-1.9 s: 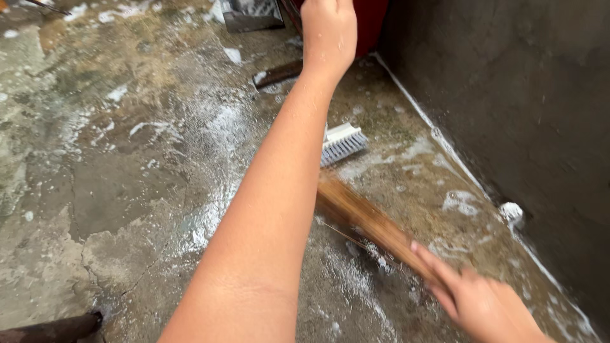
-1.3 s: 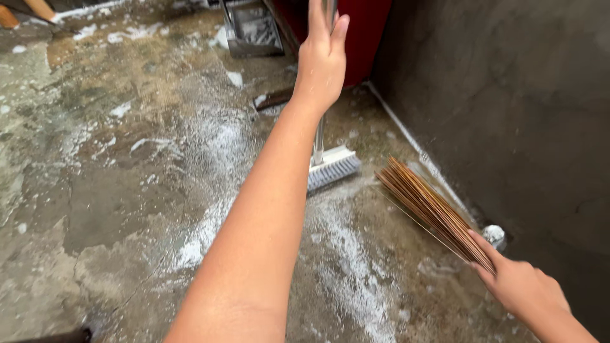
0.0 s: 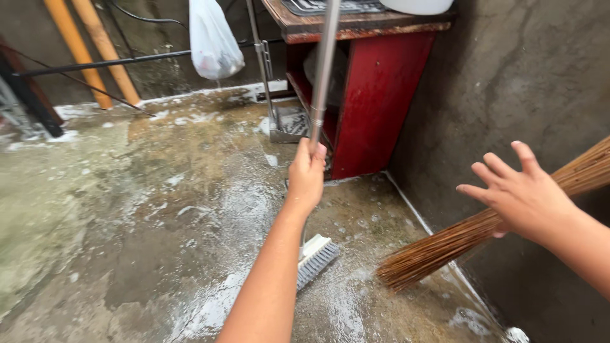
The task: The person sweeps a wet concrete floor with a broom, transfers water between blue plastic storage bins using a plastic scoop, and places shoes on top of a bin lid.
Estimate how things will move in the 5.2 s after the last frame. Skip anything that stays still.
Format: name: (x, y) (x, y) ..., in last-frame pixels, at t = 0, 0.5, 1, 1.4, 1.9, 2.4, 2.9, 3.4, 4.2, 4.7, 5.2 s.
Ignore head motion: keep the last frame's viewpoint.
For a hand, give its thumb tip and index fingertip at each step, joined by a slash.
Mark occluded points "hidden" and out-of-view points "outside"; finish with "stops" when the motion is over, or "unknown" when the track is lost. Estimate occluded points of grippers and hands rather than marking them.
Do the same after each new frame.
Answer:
brown stick broom: (477, 229) outside outside outside outside outside outside outside outside hidden hidden
long-handled scrub brush: (315, 138) (333, 133) (361, 181) (237, 309) outside (533, 249) outside (243, 168) stops
pale blue plastic scoop: (417, 5) (417, 5) (417, 5) (417, 5) (417, 5) (417, 5) (417, 5) (579, 39) outside outside (192, 47)
long-handled metal dustpan: (284, 116) (284, 116) (284, 116) (284, 116) (284, 116) (284, 116) (284, 116) (284, 116) (284, 116) (284, 116) (227, 64)
left hand: (323, 144)/(320, 150) (326, 171)/(315, 171) (280, 270)/(285, 256) outside/(232, 304) outside unknown
right hand: (501, 236)/(459, 183) (373, 90)/outside outside outside outside (569, 180)/(539, 214) outside (442, 156)/(440, 174) (335, 228)/(342, 231) (259, 160)/(267, 159) (255, 184)/(261, 180)

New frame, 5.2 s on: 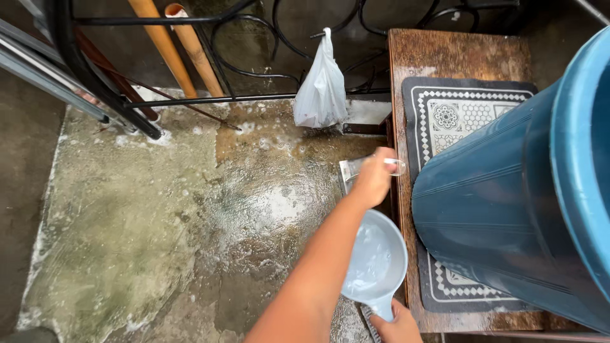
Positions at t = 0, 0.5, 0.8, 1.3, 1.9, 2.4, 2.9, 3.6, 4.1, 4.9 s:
pale blue plastic scoop: (375, 259) (354, 276) (330, 249) (316, 219) (305, 197) (307, 199) (304, 228) outside outside outside
long-handled metal dustpan: (357, 171) (298, 221) (286, 218) (258, 206) (271, 212) (246, 233) (191, 250) (297, 287) (397, 287) (405, 331)
open blue plastic bin: (524, 191) (524, 191) (524, 191) (524, 191) (524, 191) (524, 191) (524, 191) (524, 191) (561, 251) (538, 267)
left hand: (391, 162)/(391, 157) (291, 180)/(293, 176) (271, 191)/(272, 197) (286, 180)/(289, 184) (368, 206)/(350, 216) (286, 210)/(287, 202) (153, 233)/(157, 247) (402, 267)/(393, 264) outside/(584, 194) (482, 292)/(458, 222)
right hand: (372, 314)/(373, 298) (377, 322)/(379, 310) (353, 280)/(367, 268) (340, 244)/(353, 248) (337, 240)/(348, 220) (353, 238)/(359, 227) (350, 263)/(355, 253) (512, 321)/(503, 322) outside (572, 286)/(579, 278)

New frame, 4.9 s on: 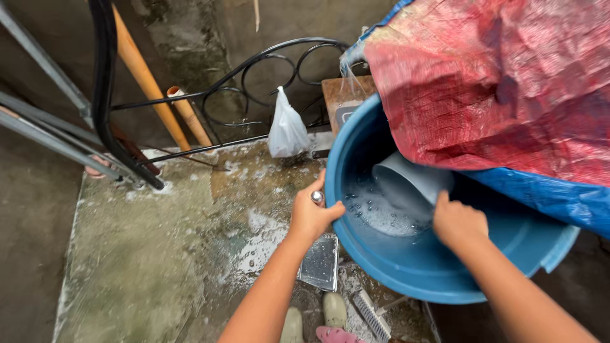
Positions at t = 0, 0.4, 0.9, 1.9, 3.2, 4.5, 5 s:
pale blue plastic scoop: (412, 183) (405, 204) (431, 199) (422, 158) (199, 169) (247, 200) (255, 83)
long-handled metal dustpan: (319, 257) (276, 254) (333, 280) (250, 304) (108, 194) (146, 207) (171, 228)
open blue plastic bin: (443, 214) (440, 231) (499, 240) (343, 141) stops
left hand: (342, 207)/(327, 170) (343, 218)/(328, 181) (405, 224)/(381, 180) (252, 179)/(263, 180) (96, 194)/(105, 198) (184, 193)/(187, 198) (168, 163)/(175, 179)
right hand: (439, 211)/(445, 206) (423, 224)/(427, 222) (454, 218)/(453, 234) (467, 229)/(478, 226) (224, 189)/(222, 196) (272, 226)/(277, 225) (297, 158)/(304, 151)

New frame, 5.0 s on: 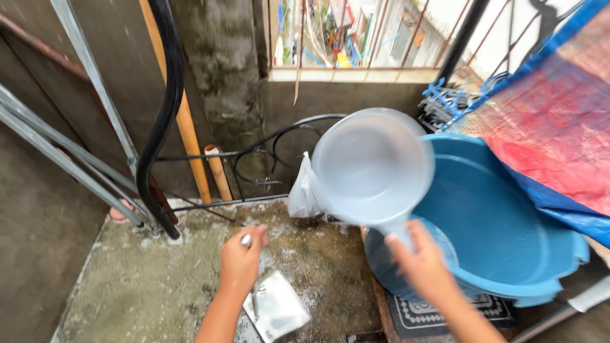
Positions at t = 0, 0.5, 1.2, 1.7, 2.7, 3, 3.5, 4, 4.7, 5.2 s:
pale blue plastic scoop: (372, 170) (483, 273) (483, 273) (483, 273) (483, 273) (483, 273) (483, 273) (483, 273) outside outside
long-handled metal dustpan: (273, 301) (310, 281) (269, 254) outside outside outside outside stops
open blue plastic bin: (477, 219) (477, 219) (477, 219) (477, 219) (477, 219) (477, 219) (477, 219) outside outside outside
left hand: (262, 229)/(262, 245) (386, 169)/(368, 198) (456, 222)/(427, 229) outside/(553, 319) outside outside outside (405, 281)/(397, 275) outside outside
right hand: (390, 239)/(393, 232) (497, 266)/(500, 252) (399, 330)/(414, 288) outside/(472, 340) outside outside outside outside outside outside

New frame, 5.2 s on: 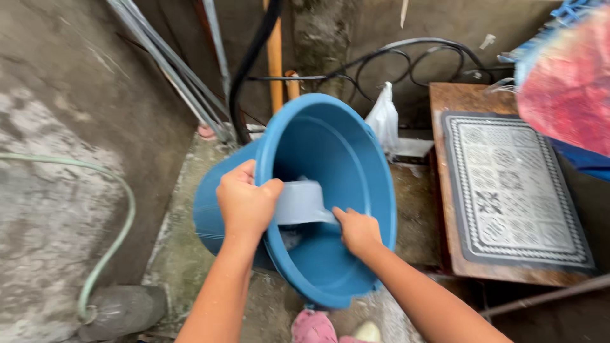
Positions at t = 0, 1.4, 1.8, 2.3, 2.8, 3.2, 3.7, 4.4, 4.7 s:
pale blue plastic scoop: (302, 203) (453, 231) (453, 231) (453, 231) (453, 231) (453, 231) (453, 231) (453, 231) hidden
open blue plastic bin: (300, 200) (326, 183) (298, 139) (298, 107) (336, 98) (327, 72) (286, 46) (360, 94) (443, 187)
left hand: (275, 184)/(271, 175) (329, 168)/(321, 170) (387, 109)/(368, 115) (432, 97)/(407, 102) (515, 126)/(483, 121) (492, 132)/(463, 120) (404, 72)/(381, 63) (457, 74)/(426, 83) (530, 125)/(517, 144)
right hand: (344, 231)/(337, 220) (392, 236)/(411, 244) (375, 193)/(368, 197) (396, 127)/(394, 118) (445, 145)/(448, 132) (394, 143)/(395, 132) (340, 133)/(343, 129) (423, 193)/(426, 197) (561, 288)/(571, 294)

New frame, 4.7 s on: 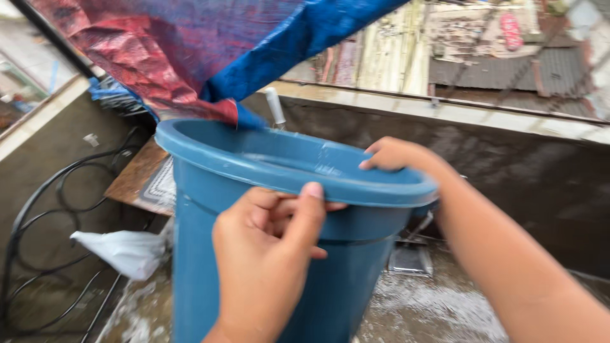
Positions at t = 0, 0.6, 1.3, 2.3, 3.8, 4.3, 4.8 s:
open blue plastic bin: (291, 224) (506, 195) outside (527, 316) (486, 286) stops
left hand: (317, 189)/(321, 196) outside/(597, 190) outside (541, 273)/(521, 274) outside outside outside
right hand: (362, 169)/(363, 163) outside outside outside outside outside outside

